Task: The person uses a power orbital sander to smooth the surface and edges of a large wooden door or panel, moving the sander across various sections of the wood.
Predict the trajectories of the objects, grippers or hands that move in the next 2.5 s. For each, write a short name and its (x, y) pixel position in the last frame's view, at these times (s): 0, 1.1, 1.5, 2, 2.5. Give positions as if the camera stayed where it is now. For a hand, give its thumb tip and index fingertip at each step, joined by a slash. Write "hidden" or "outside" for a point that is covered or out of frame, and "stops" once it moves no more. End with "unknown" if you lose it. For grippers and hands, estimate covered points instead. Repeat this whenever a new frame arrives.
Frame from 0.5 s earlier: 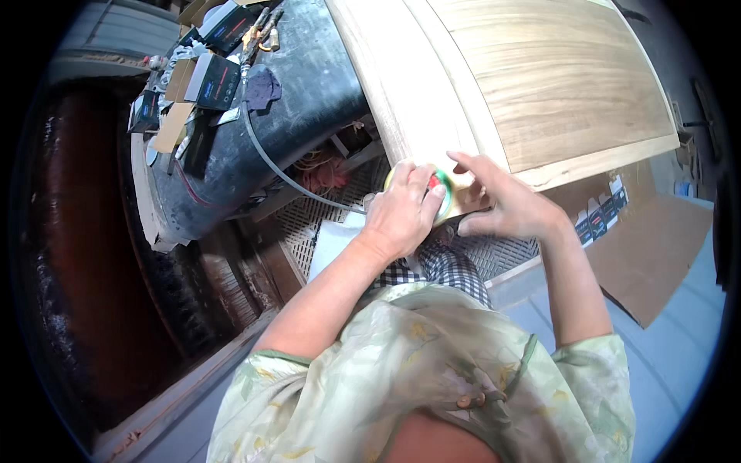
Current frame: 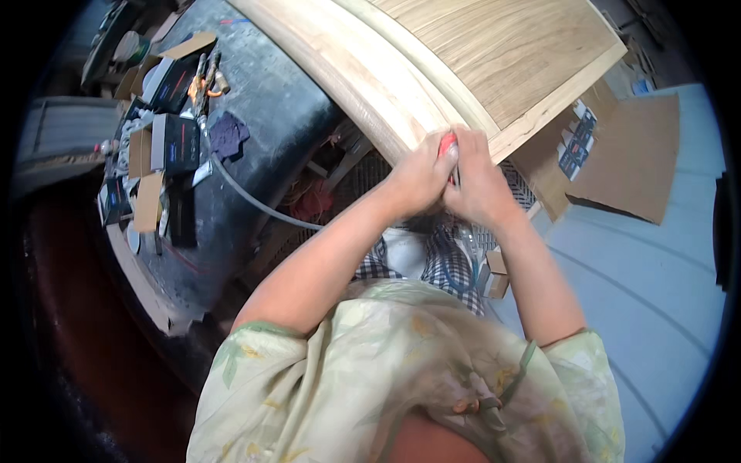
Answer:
red and green orbital sander with yellow pad: (447, 153) (440, 228) (432, 227) (476, 186) (461, 197)
left hand: (454, 152)/(447, 133) (387, 144)/(394, 115) (335, 216)/(358, 202) (277, 244)/(276, 239) (351, 118)/(361, 105)
right hand: (451, 175)/(455, 132) (437, 253)/(455, 213) (422, 251)/(448, 216) (462, 200)/(497, 176) (455, 212)/(487, 187)

